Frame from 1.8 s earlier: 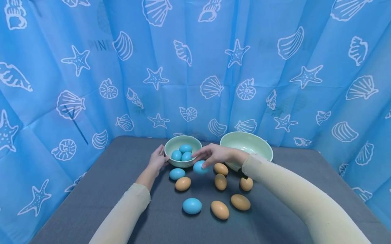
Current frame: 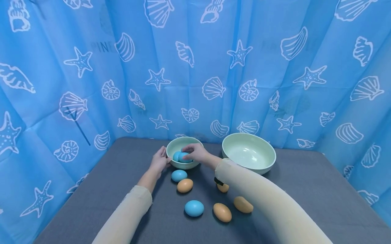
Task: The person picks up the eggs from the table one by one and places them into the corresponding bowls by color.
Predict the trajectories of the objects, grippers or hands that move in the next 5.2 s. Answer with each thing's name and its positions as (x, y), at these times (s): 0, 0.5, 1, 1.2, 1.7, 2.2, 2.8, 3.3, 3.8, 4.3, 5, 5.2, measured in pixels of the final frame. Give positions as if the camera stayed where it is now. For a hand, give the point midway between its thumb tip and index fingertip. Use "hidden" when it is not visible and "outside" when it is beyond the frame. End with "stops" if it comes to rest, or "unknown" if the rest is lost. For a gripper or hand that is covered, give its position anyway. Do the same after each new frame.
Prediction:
right hand: (185, 154) (186, 157) (189, 152) (191, 151) (194, 172) (197, 185) (197, 197) (196, 203) stops

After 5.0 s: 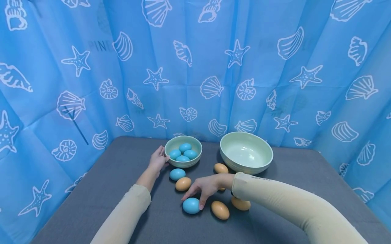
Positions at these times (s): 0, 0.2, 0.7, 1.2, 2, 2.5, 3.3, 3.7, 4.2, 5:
blue egg: (192, 205) (191, 204) (191, 189) (193, 176) (196, 159) (198, 154) (192, 151) (188, 150) (186, 148) (183, 150)
right hand: (194, 204) (194, 202) (194, 189) (195, 175) (200, 158) (201, 154) (196, 149) (192, 148) (190, 147) (187, 148)

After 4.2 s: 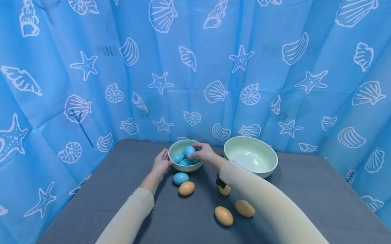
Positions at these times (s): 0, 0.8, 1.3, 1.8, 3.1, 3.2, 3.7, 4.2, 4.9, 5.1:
blue egg: (181, 179) (181, 179) (181, 179) (181, 179) (180, 178) (180, 178) (182, 177) (187, 174) (189, 161) (189, 159)
right hand: (193, 150) (191, 152) (194, 151) (197, 161) (186, 177) (186, 178) (189, 178) (192, 174) (196, 159) (195, 157)

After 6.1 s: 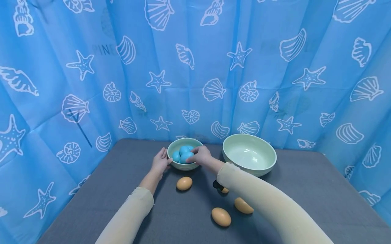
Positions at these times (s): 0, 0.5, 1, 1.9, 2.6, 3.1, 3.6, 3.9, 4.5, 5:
right hand: (192, 157) (193, 158) (197, 154) (219, 147) (246, 141) (266, 139) (282, 146) (283, 152) (282, 154) (281, 154)

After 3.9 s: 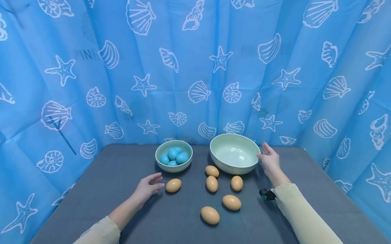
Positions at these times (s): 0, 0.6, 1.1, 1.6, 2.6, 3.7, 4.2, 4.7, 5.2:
brown egg: (173, 185) (173, 185) (173, 186) (174, 184) (188, 175) (207, 164) (213, 158) (224, 153) (229, 151)
left hand: (166, 179) (170, 181) (174, 183) (177, 185) (193, 175) (212, 163) (218, 156) (228, 151) (232, 149)

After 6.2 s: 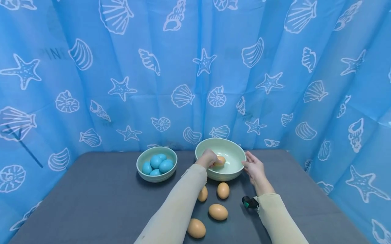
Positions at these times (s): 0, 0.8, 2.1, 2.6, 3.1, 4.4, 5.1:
brown egg: (196, 228) (196, 228) (196, 228) (196, 228) (196, 228) (197, 227) (204, 199)
brown egg: (202, 193) (212, 193) stops
left hand: (223, 161) (220, 160) (204, 167) (201, 196) (200, 220) (204, 226) (211, 198)

